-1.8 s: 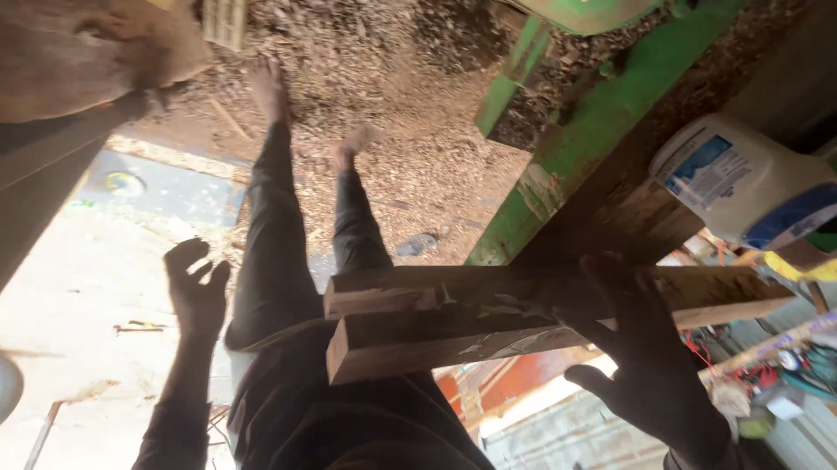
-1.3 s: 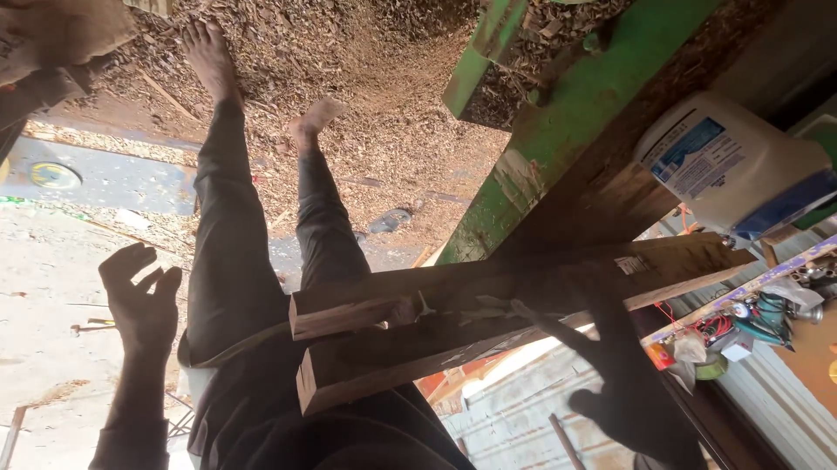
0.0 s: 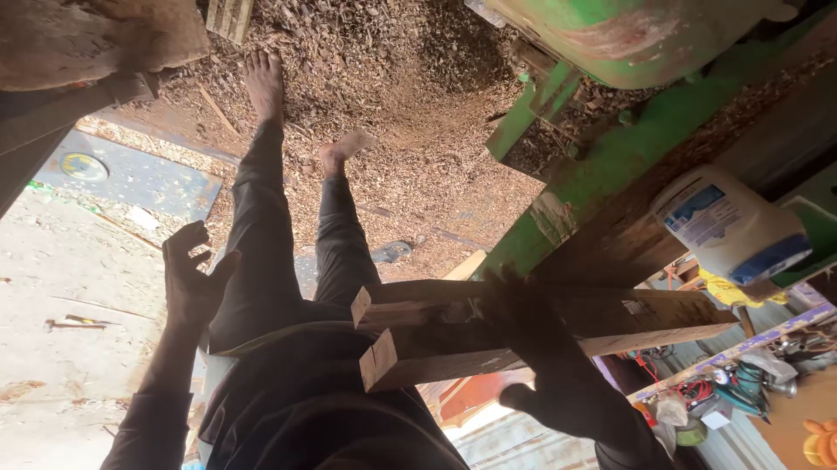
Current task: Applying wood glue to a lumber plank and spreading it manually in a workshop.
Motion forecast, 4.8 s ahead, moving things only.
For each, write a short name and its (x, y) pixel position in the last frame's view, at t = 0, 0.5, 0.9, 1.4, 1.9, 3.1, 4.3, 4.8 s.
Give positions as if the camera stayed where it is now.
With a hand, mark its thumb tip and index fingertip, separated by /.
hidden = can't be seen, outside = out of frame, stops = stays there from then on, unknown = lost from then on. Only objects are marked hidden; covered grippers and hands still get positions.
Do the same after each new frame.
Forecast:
long dark wooden plank with glue smears: (575, 334) (569, 338) (571, 347) (606, 382) (636, 400) (659, 409) (661, 400) (653, 379)
left hand: (238, 256)/(198, 222) (234, 256)/(191, 223) (238, 252)/(198, 219) (247, 262)/(206, 239) (254, 274)/(210, 257) (525, 381)/(568, 350) (561, 370)/(597, 244) (551, 357)/(599, 255)
right hand: (498, 392)/(481, 308) (524, 376)/(489, 309) (519, 363)/(505, 304) (549, 403)/(571, 340) (522, 385)/(577, 370) (613, 418)/(661, 386) (653, 419)/(710, 397) (606, 350)/(715, 368)

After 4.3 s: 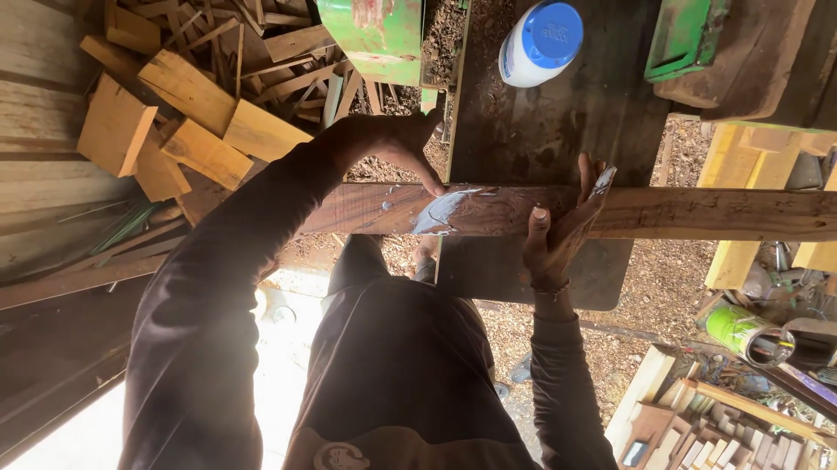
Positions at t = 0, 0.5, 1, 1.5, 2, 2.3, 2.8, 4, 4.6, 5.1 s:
left hand: (439, 200)/(435, 108) (437, 200)/(446, 116) (437, 200)/(446, 113) (436, 201)/(450, 112) (434, 224)/(448, 145) (440, 220)/(438, 139) (442, 177)/(463, 117) (452, 208)/(461, 116) (448, 201)/(465, 113) (442, 211)/(431, 97)
right hand: (542, 208)/(614, 172) (489, 180)/(581, 137) (472, 184)/(554, 111) (473, 183)/(548, 114) (476, 181)/(550, 109) stops

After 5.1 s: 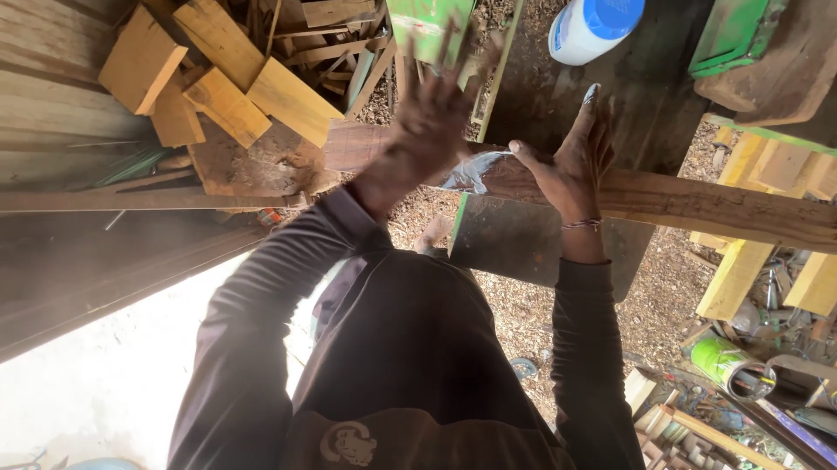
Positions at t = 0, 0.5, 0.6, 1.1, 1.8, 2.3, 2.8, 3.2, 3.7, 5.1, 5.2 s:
long dark wooden plank with glue smears: (617, 195) (591, 182) (591, 182) (591, 182) (591, 182) (591, 182) (591, 182) (591, 182) (591, 182) (612, 183) (607, 180)
left hand: (477, 173)/(490, 50) (376, 179)/(287, 90) (342, 191)/(243, 126) (274, 199)/(182, 152) (211, 234)/(135, 179) (203, 227)/(136, 168) (207, 228)/(133, 170) (214, 232)/(151, 187) (229, 259)/(181, 229) (785, 258)/(814, 164) (783, 247)/(803, 155)
right hand: (511, 147)/(602, 86) (550, 142)/(614, 95) (567, 182)/(628, 137) (408, 250)/(444, 207) (398, 216)/(446, 200) (404, 214)/(452, 203) (397, 212)/(441, 198) (459, 232)/(486, 223) (531, 237)/(562, 234) (823, 293)/outside (812, 280)/outside

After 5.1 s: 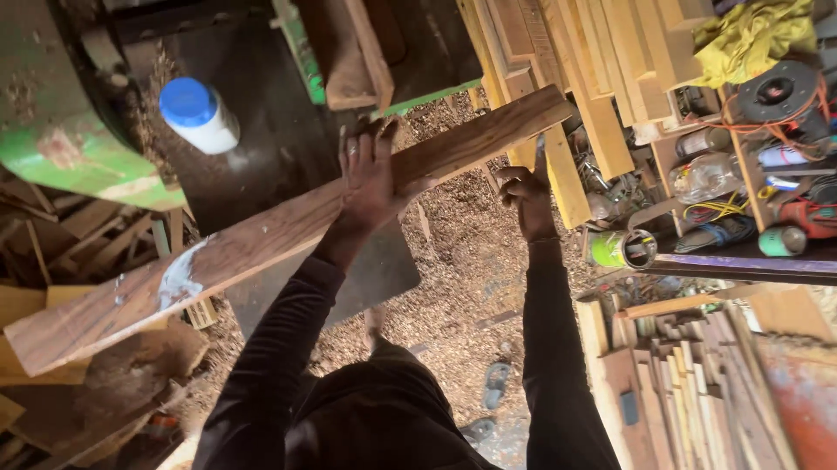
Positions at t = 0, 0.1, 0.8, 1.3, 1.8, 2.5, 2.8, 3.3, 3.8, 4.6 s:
left hand: (435, 189)/(391, 123) (432, 182)/(386, 121) (427, 177)/(378, 120) (429, 177)/(383, 119) (428, 168)/(384, 113) (464, 136)/(446, 139) (448, 137)/(446, 135) (448, 146)/(462, 84) (436, 164)/(436, 115) (402, 184)/(399, 128)
right hand: (513, 185)/(535, 140) (506, 180)/(533, 133) (485, 195)/(486, 145) (501, 183)/(503, 138) (500, 161)/(490, 160) (600, 184)/(595, 152) (605, 184)/(610, 143) (594, 190)/(608, 142) (605, 191)/(630, 138) (556, 195)/(549, 138)

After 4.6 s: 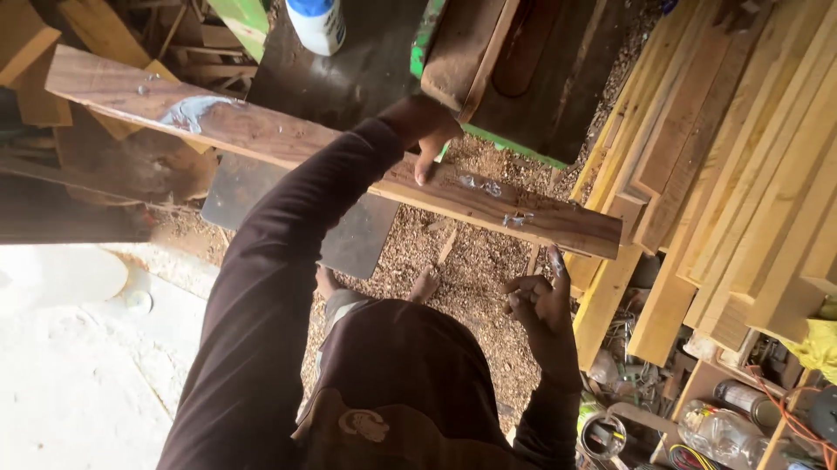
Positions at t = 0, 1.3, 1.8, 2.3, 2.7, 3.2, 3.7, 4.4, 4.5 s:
long dark wooden plank with glue smears: (333, 150) (333, 150) (312, 139) (298, 135) (300, 135) (296, 133) (292, 131) (317, 141) (318, 142)
left hand: (414, 181)/(457, 140) (393, 154)/(408, 134) (356, 124)/(345, 110) (357, 135)/(351, 116) (358, 134)/(349, 120) (358, 143)/(358, 118) (355, 143)/(358, 118) (365, 142)/(365, 120) (367, 139)/(366, 120)
right hand: (517, 299)/(559, 248) (472, 276)/(507, 234) (417, 224)/(428, 183) (419, 215)/(427, 177) (428, 183)/(438, 168) (432, 210)/(462, 170) (434, 217)/(464, 176) (477, 245)/(509, 218) (479, 246)/(503, 214)

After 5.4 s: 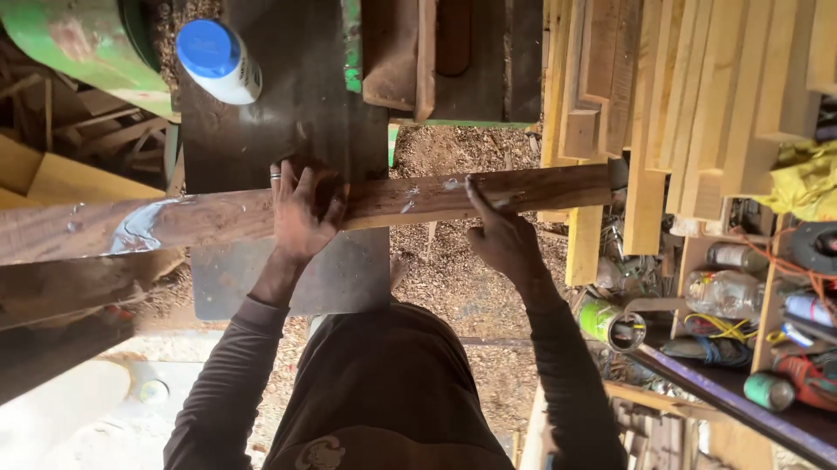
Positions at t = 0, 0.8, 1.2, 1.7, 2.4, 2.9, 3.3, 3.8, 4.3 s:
left hand: (343, 190)/(330, 169) (338, 191)/(322, 165) (343, 191)/(326, 164) (348, 191)/(329, 162) (348, 199)/(326, 167) (279, 293)/(256, 271) (111, 336)/(71, 328) (112, 357)/(81, 348) (114, 377)/(89, 369)
right hand: (474, 226)/(476, 177) (481, 202)/(471, 186) (482, 207)/(495, 170) (438, 227)/(438, 182) (398, 255)/(402, 197) (314, 278)/(306, 232) (128, 305)/(57, 280) (174, 299)/(119, 266) (127, 292)/(96, 293)

